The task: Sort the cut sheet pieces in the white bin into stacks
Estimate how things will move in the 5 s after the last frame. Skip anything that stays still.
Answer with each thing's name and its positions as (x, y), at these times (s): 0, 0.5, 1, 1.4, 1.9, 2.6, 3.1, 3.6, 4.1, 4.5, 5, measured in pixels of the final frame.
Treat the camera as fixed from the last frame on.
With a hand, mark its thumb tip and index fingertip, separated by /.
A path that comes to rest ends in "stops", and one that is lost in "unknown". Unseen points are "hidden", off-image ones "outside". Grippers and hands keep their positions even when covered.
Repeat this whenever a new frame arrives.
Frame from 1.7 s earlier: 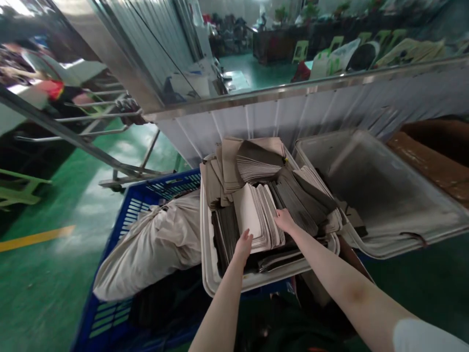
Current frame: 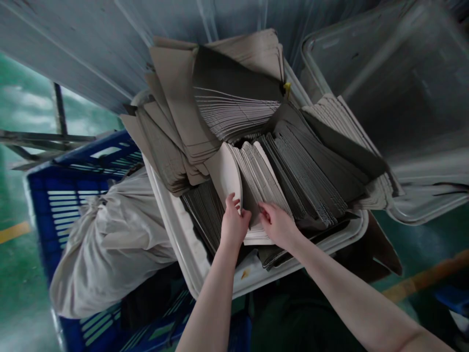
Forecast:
left hand: (245, 210)/(235, 193) (245, 210)/(232, 197) (247, 209)/(236, 194) (245, 209)/(235, 194) (248, 204)/(234, 187) (254, 209)/(247, 203) (256, 200)/(249, 207) (254, 201)/(249, 207) (252, 202)/(248, 209) stops
right hand: (261, 214)/(257, 204) (260, 216)/(256, 205) (258, 218)/(256, 205) (254, 219)/(247, 214) (240, 230)/(239, 225) (264, 219)/(263, 205) (261, 219)/(255, 208) (263, 216)/(261, 202) (264, 214)/(261, 203) (263, 215)/(260, 203) (255, 213)/(251, 209)

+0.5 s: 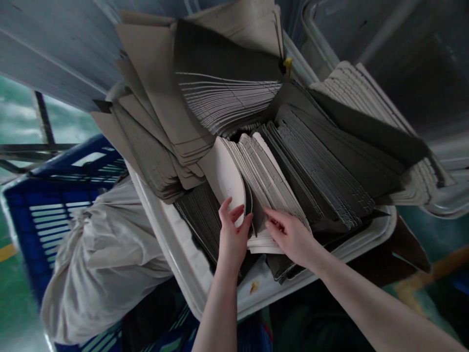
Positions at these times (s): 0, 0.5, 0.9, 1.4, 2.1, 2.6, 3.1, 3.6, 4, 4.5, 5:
left hand: (249, 216)/(232, 201) (251, 214)/(236, 196) (249, 215)/(236, 197) (251, 208)/(233, 189) (260, 214)/(250, 207) (261, 203)/(254, 211) (258, 204)/(253, 211) (257, 205)/(252, 213) (254, 206)/(251, 213) (254, 207)/(250, 212) (254, 208)/(249, 206)
right hand: (268, 223)/(261, 209) (266, 226)/(262, 209) (260, 228)/(252, 221) (245, 241)/(243, 234) (273, 226)/(270, 208) (270, 227)/(261, 212) (271, 223)/(267, 205) (273, 219)/(267, 206) (271, 221)/(266, 206) (262, 219)/(256, 213) (261, 215)/(263, 224)

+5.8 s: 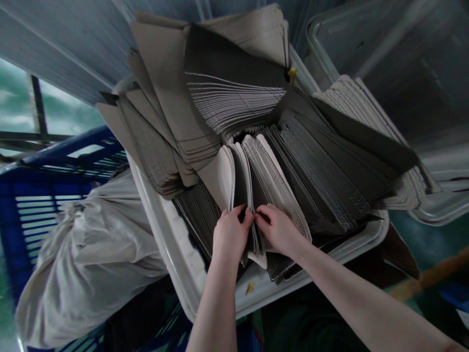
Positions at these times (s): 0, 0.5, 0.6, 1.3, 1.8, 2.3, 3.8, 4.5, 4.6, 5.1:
stack of beige and dark cut sheets: (229, 186) (230, 186) (231, 184) (227, 223) (212, 223) (213, 220) (209, 221) (209, 221) (210, 221) (209, 209)
stack of beige and dark cut sheets: (273, 186) (276, 187) (276, 186) (268, 187) (260, 201) (253, 206) stops
left hand: (250, 209)/(247, 207) (248, 210)/(247, 209) (249, 210)/(246, 202) (229, 218)/(222, 189) (226, 219)/(225, 215) (235, 217)/(229, 210) (234, 219)/(227, 213) (227, 219)/(225, 216) (225, 219)/(225, 220) (231, 219)/(229, 217)
right hand: (258, 216)/(257, 221) (259, 212)/(253, 216) (255, 218)/(249, 211) (264, 231)/(260, 212) (273, 201)/(279, 202) (250, 219)/(250, 203) (238, 229)/(242, 204) stops

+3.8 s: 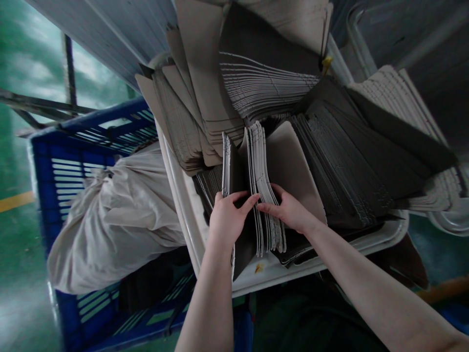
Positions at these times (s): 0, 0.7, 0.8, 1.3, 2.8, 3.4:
stack of beige and dark cut sheets: (232, 196) (232, 197) (232, 196) (233, 184) (238, 185) (237, 188)
left hand: (258, 195)/(248, 192) (251, 195)/(246, 195) (248, 196)/(244, 199) (254, 196)/(250, 196) (259, 195)/(253, 193) (248, 196)/(245, 197)

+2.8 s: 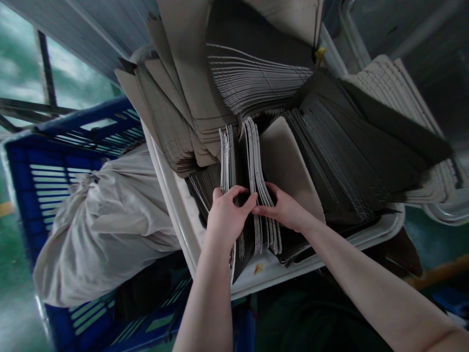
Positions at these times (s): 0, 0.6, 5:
stack of beige and dark cut sheets: (232, 186) (232, 189) outside
left hand: (255, 196)/(249, 194) (244, 197)/(241, 197) outside
right hand: (255, 211)/(258, 184) (260, 206)/(263, 185) outside

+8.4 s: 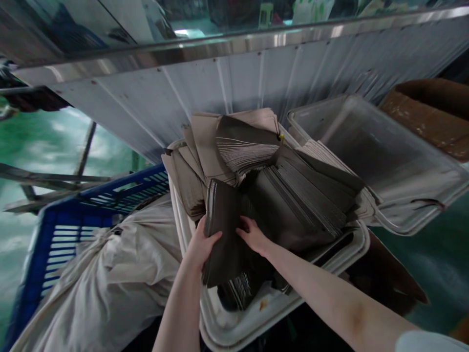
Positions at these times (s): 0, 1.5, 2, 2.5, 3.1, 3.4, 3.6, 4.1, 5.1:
stack of beige and dark cut sheets: (223, 231) (267, 204) (267, 209) (267, 208) (267, 209) (267, 209) (264, 204) (261, 208) (256, 210)
bunch of large dark sheets: (275, 208) (275, 208) (279, 208) (281, 206) (283, 203) (285, 199) (292, 196) (284, 197) (330, 216)
right hand: (237, 230)/(238, 221) (278, 223)/(270, 220) (295, 211)/(293, 201) (296, 210)/(293, 202) (296, 207)/(293, 203) (292, 209)/(287, 207) (285, 221)/(279, 217) (293, 208)/(289, 194) (321, 196)/(305, 203)

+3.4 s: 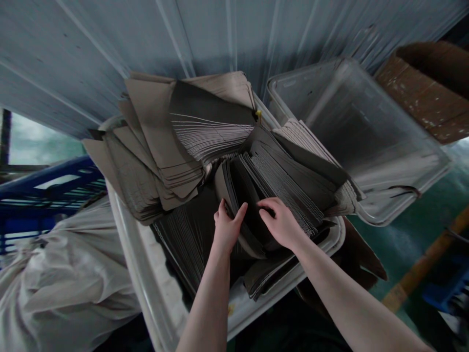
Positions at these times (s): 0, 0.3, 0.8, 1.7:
stack of beige and dark cut sheets: (234, 208) (231, 203) (225, 209) (219, 213)
bunch of large dark sheets: (255, 198) (262, 195) (253, 197) (299, 240)
left hand: (243, 208)/(225, 200) (241, 206)/(217, 197) (227, 209)/(223, 191) (220, 214)/(217, 195)
right hand: (261, 212)/(256, 208) (250, 229)/(244, 224) (265, 209)/(260, 192) (292, 205)/(272, 212)

